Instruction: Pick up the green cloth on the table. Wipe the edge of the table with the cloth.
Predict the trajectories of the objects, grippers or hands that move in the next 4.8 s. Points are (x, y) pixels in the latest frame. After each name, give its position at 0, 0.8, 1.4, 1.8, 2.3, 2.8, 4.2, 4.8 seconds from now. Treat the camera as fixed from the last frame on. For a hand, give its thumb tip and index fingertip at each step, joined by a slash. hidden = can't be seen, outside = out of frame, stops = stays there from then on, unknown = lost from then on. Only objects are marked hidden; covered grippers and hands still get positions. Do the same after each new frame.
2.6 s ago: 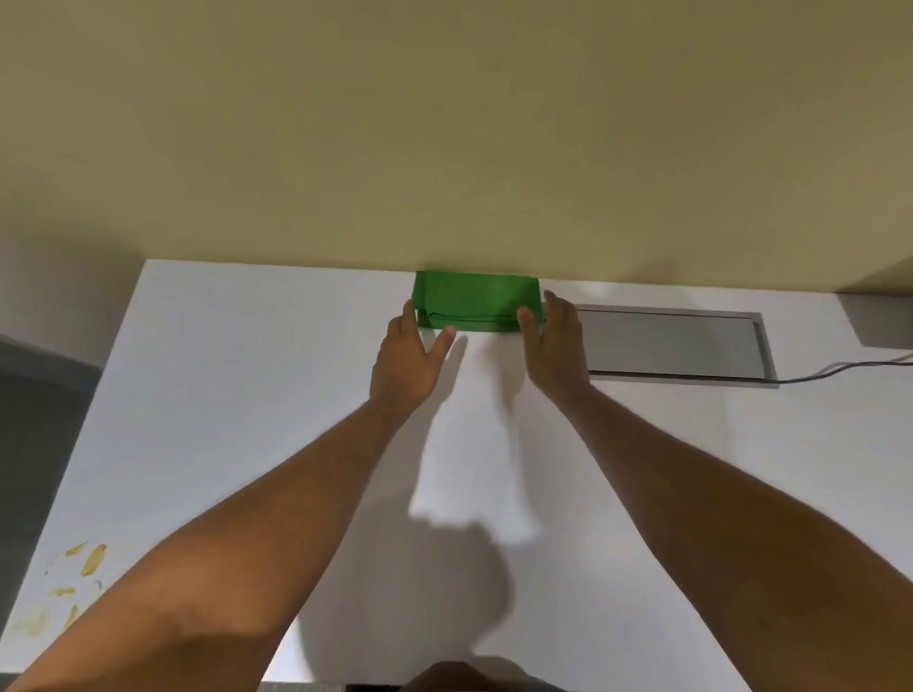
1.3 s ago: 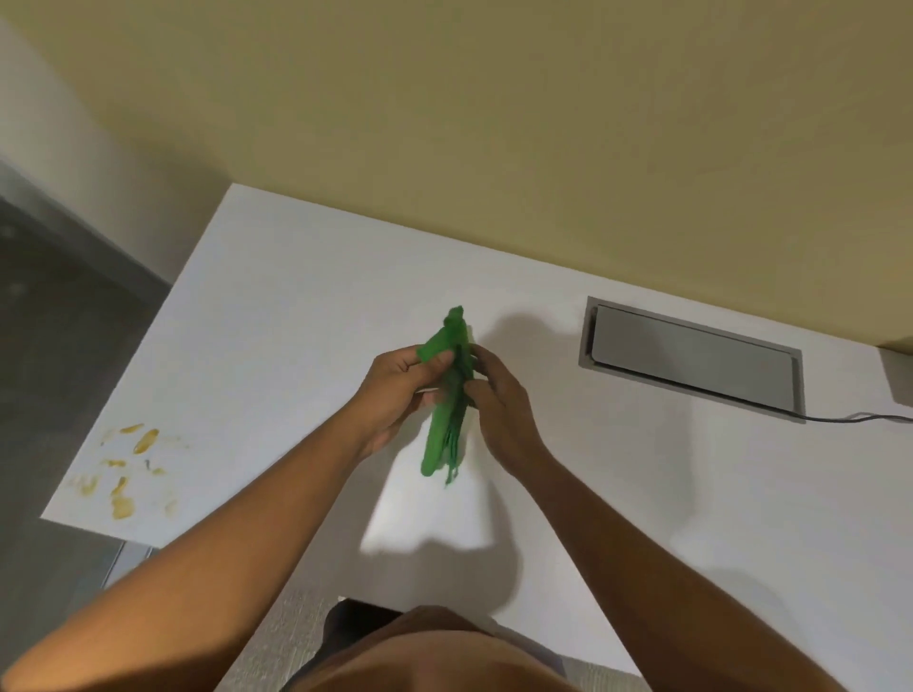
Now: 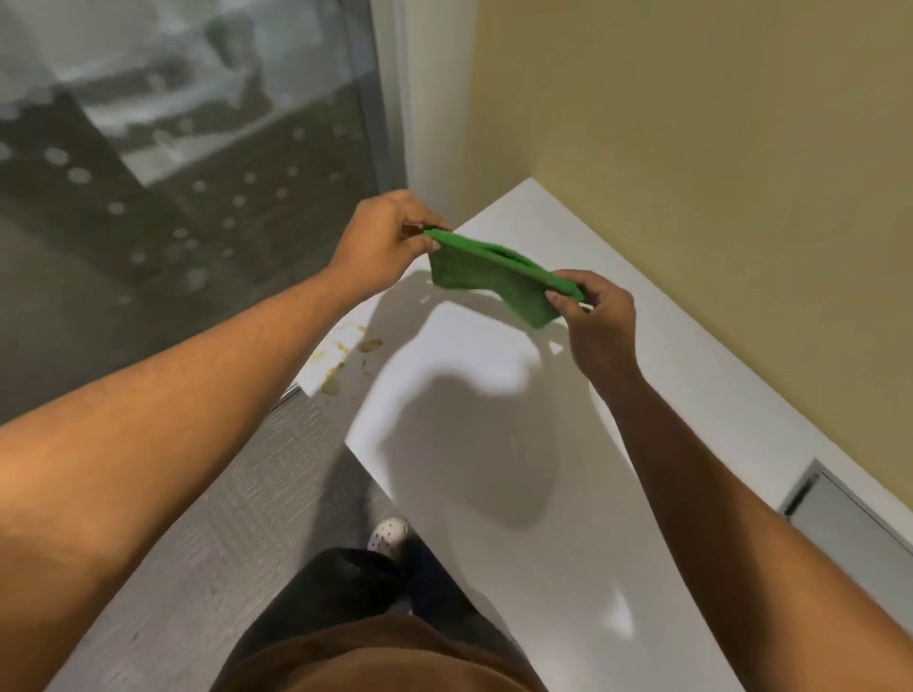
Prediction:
green cloth: (505, 275) (386, 373) (357, 351) (392, 358) (353, 357) (429, 367) (344, 380) (339, 376)
left hand: (434, 249)/(442, 231) (303, 347)/(315, 343) (413, 495)/(427, 459) (454, 505)/(444, 450) (459, 489)/(443, 441) stops
right hand: (552, 300)/(544, 283) (373, 435)/(386, 440) (314, 395)/(310, 345) (368, 388)/(343, 365) (324, 388)/(305, 357) (413, 397)/(384, 378) (322, 417)/(295, 392) (316, 421)/(288, 394)

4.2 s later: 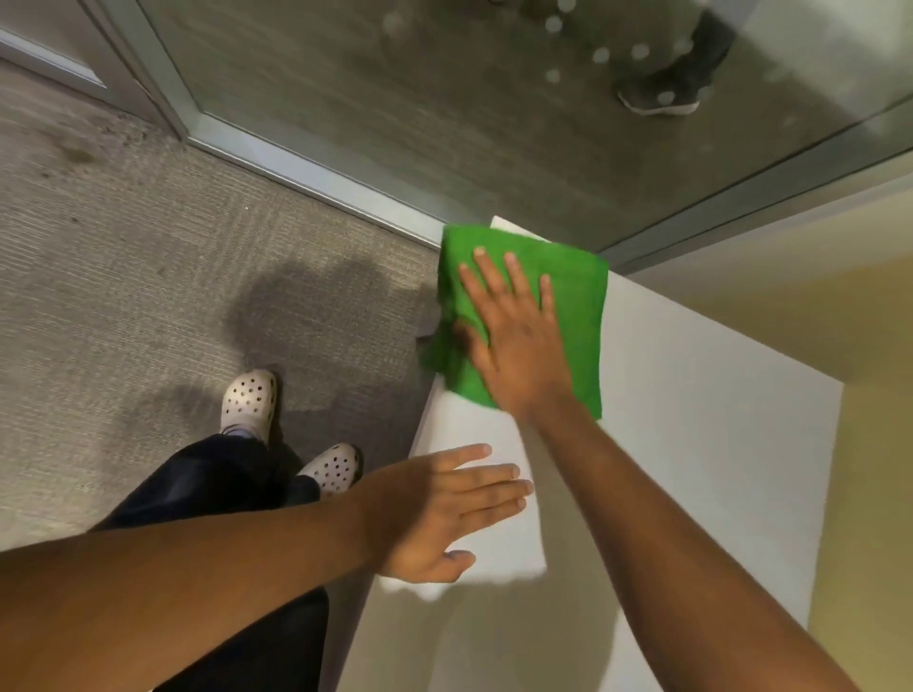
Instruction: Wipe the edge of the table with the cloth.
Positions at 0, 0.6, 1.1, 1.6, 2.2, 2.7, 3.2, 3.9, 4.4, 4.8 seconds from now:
green cloth: (519, 318) (519, 309) (536, 317) (593, 364) (488, 326) (483, 319) (569, 294) (487, 311) (492, 275) (509, 244)
left hand: (472, 542)/(519, 487) (474, 547)/(517, 482) (474, 548)/(515, 482) (468, 510)/(503, 457) (464, 508)/(494, 437) (465, 509)/(497, 439) (460, 511)/(492, 440) (466, 508)/(492, 430) (469, 514)/(496, 437) (470, 517)/(505, 448)
right hand: (459, 318)/(467, 264) (449, 313)/(460, 256) (480, 321)/(489, 267) (557, 363)/(563, 318) (459, 386)/(440, 364) (451, 380)/(441, 353) (544, 259)/(562, 269) (436, 342)/(433, 312) (447, 291)/(449, 279) (467, 236)/(479, 230)

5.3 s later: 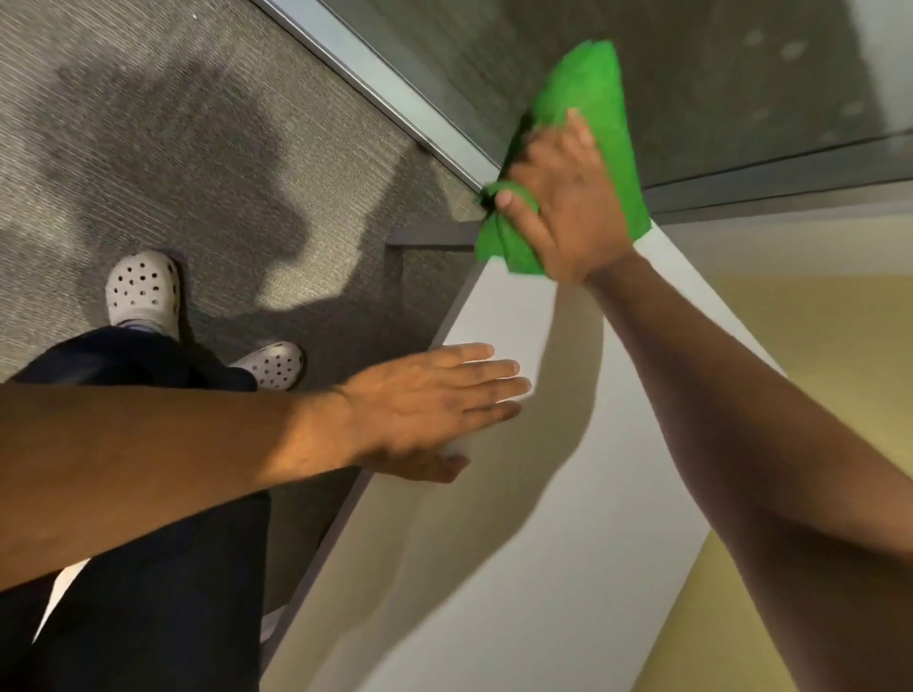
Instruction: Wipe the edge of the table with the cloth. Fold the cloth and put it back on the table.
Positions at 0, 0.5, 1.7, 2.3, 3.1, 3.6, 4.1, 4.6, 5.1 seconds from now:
green cloth: (568, 164) (602, 181) (546, 190) (567, 169) (582, 226) (576, 310) (568, 319) (847, 380) (620, 377)
left hand: (473, 451)/(520, 390) (465, 452)/(512, 388) (467, 450)/(512, 389) (473, 447)/(518, 385) (468, 448)/(513, 388) (536, 252)/(552, 203) (622, 220)/(614, 204) (831, 287)/(814, 278) (617, 285)/(628, 289)
right hand: (501, 188)/(513, 183) (606, 123)/(601, 151) (488, 238)/(499, 221) (495, 194)/(508, 175) (523, 243)/(539, 187) (553, 287)/(563, 247) (641, 316)/(644, 312) (764, 474)/(792, 472) (583, 437)/(593, 444)

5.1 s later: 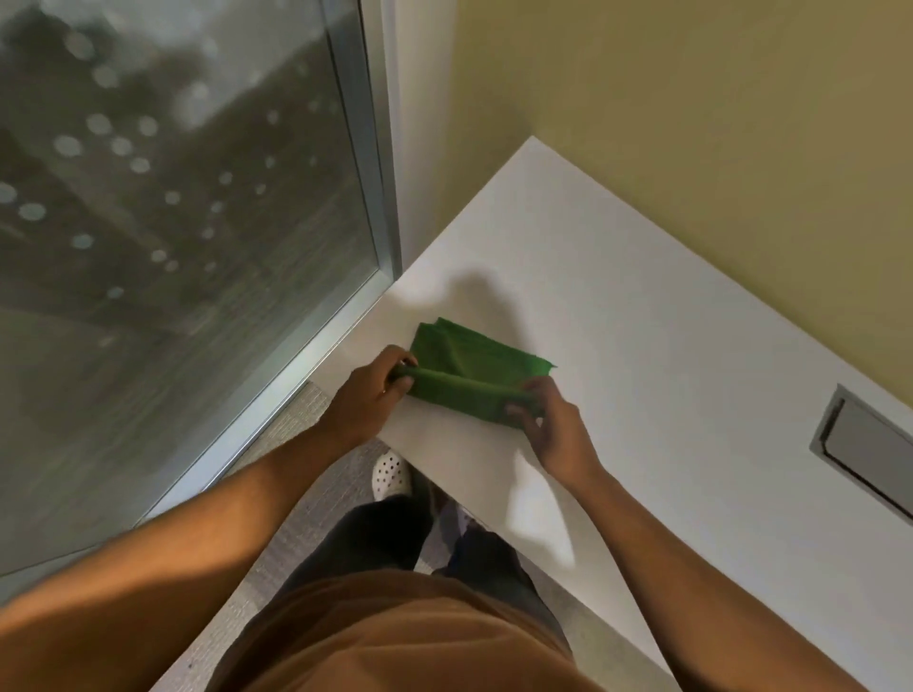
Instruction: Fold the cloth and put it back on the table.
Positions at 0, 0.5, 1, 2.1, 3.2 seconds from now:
green cloth: (474, 374) (484, 364) (479, 357) (750, 413) (785, 340)
left hand: (409, 378)/(413, 367) (441, 321)/(443, 311) (455, 375)/(447, 392) (749, 399)/(726, 392) (743, 306)/(728, 284)
right hand: (511, 406)/(522, 390) (528, 356)/(541, 353) (515, 399)/(504, 374) (812, 403)/(787, 397) (842, 363)/(855, 355)

